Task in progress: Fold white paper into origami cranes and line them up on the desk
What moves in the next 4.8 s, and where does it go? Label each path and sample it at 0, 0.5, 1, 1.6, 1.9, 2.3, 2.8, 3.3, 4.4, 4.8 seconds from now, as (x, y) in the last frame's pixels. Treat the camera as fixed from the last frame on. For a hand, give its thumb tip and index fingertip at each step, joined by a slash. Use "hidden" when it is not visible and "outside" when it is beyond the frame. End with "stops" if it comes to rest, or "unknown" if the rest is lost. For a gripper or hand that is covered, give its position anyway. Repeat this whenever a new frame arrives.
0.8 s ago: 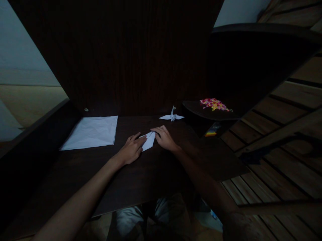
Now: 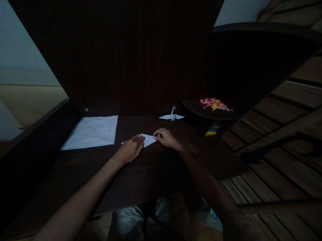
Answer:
white diamond-shaped folded paper: (143, 140) (144, 139) (143, 138) (142, 136) (134, 127) (139, 134) (144, 138) (140, 139) (143, 143) (145, 141)
left hand: (143, 144)/(146, 139) (145, 146)/(146, 139) (144, 146)/(146, 138) (144, 146)/(143, 133) (133, 132)/(135, 128) (140, 132)/(141, 134) (144, 137)/(144, 138) (141, 136)/(143, 137) (149, 148)/(148, 135) (150, 151)/(146, 131)
right hand: (155, 138)/(153, 137) (162, 137)/(156, 136) (156, 134)/(155, 135) (154, 133)/(156, 130) (164, 120)/(158, 126) (150, 133)/(148, 132) (147, 135)/(150, 136) (149, 137)/(147, 140) (146, 137)/(145, 140) (151, 131)/(153, 138)

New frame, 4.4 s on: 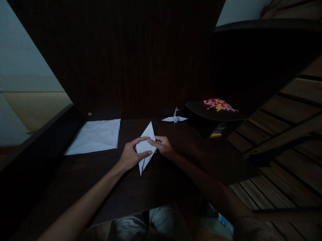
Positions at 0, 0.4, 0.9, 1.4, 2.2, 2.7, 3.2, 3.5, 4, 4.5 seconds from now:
white diamond-shaped folded paper: (146, 147) (148, 145) (149, 140) (151, 141) (152, 143) (151, 149) (154, 151) (153, 151) (148, 142) (149, 140)
left hand: (152, 152)/(151, 139) (154, 155)/(149, 135) (149, 143)/(143, 131) (144, 138)/(147, 141) (145, 142)/(148, 144) (152, 151)/(150, 149) (155, 158)/(154, 150) (156, 154)/(155, 150) (147, 140)/(147, 141) (149, 144)/(147, 138)
right hand: (149, 141)/(148, 143) (154, 134)/(156, 142) (149, 140)/(148, 139) (150, 140)/(149, 138) (149, 143)/(148, 138) (146, 146)/(147, 142) (150, 139)/(154, 144) (149, 139)/(153, 143) (148, 143)/(151, 142) (151, 138)/(155, 133)

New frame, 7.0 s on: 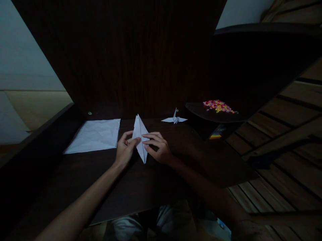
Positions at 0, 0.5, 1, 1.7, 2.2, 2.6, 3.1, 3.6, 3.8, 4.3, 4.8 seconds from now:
white diamond-shaped folded paper: (141, 139) (143, 141) (143, 142) (143, 145) (145, 144) (146, 149) (141, 140) (140, 140) (142, 142) (148, 144) (148, 146)
left hand: (141, 138)/(136, 133) (145, 140)/(142, 133) (145, 141)/(144, 136) (147, 143)/(144, 139) (152, 150)/(147, 140) (154, 153)/(151, 142) (145, 139)/(144, 138) (144, 138)/(144, 137) (147, 142)/(146, 142) (142, 136)/(150, 143) (146, 139)/(152, 145)
right hand: (146, 146)/(142, 144) (154, 134)/(153, 131) (150, 140)/(148, 141) (147, 143)/(147, 143) (148, 141)/(151, 144) (153, 135)/(155, 142) (146, 143)/(151, 146) (145, 147)/(150, 156) (149, 140)/(152, 150) (150, 138)/(150, 142) (149, 142)/(148, 139)

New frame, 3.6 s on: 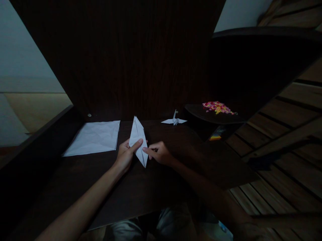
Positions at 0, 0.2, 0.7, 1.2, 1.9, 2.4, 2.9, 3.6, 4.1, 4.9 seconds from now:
white diamond-shaped folded paper: (139, 142) (141, 144) (147, 146) (148, 149) (150, 152) (151, 152) (146, 143) (146, 144) (147, 144) (147, 140)
left hand: (143, 140)/(143, 139) (146, 144)/(145, 144) (141, 138)/(149, 145) (145, 141)/(151, 148) (152, 150)/(155, 152) (153, 152)/(157, 155) (145, 141)/(150, 142) (145, 143)/(140, 140) (146, 145)/(143, 148) (147, 144)/(146, 145)
right hand: (144, 149)/(150, 159) (148, 142)/(151, 152) (149, 140)/(150, 144) (148, 144)/(147, 141) (147, 144)/(150, 144) (148, 141)/(151, 144) (148, 142)/(151, 142) (148, 142)/(152, 136) (147, 144)/(152, 141) (149, 143)/(146, 137)

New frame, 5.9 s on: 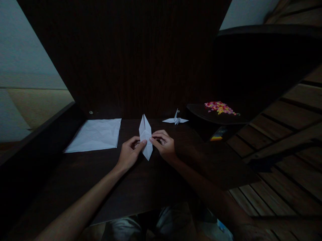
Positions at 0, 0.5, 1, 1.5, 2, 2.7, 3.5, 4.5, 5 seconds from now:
white diamond-shaped folded paper: (146, 138) (146, 139) (144, 139) (144, 142) (148, 151) (149, 159) (145, 148) (147, 142) (148, 143)
left hand: (148, 142)/(147, 142) (148, 142)/(147, 138) (148, 142)/(147, 140) (147, 142)/(146, 140) (152, 150)/(154, 148) (155, 159)/(158, 156) (148, 143)/(149, 146) (146, 141)/(140, 135) (143, 144)/(145, 140)
right hand: (150, 140)/(150, 138) (150, 140)/(150, 135) (149, 141)/(149, 137) (148, 141)/(149, 140) (150, 140)/(155, 144) (153, 137)/(154, 144) (146, 147)/(153, 151) (151, 140)/(154, 134) (154, 140)/(150, 138)

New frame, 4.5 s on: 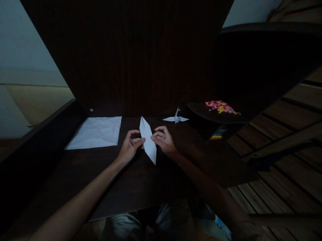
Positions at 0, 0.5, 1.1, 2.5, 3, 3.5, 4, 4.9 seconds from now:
left hand: (146, 139)/(141, 133) (144, 142)/(145, 138) (143, 143)/(145, 137) (147, 141)/(146, 136) (146, 140)/(145, 133) (146, 140)/(146, 134) (146, 139)/(147, 136) (141, 137)/(146, 134)

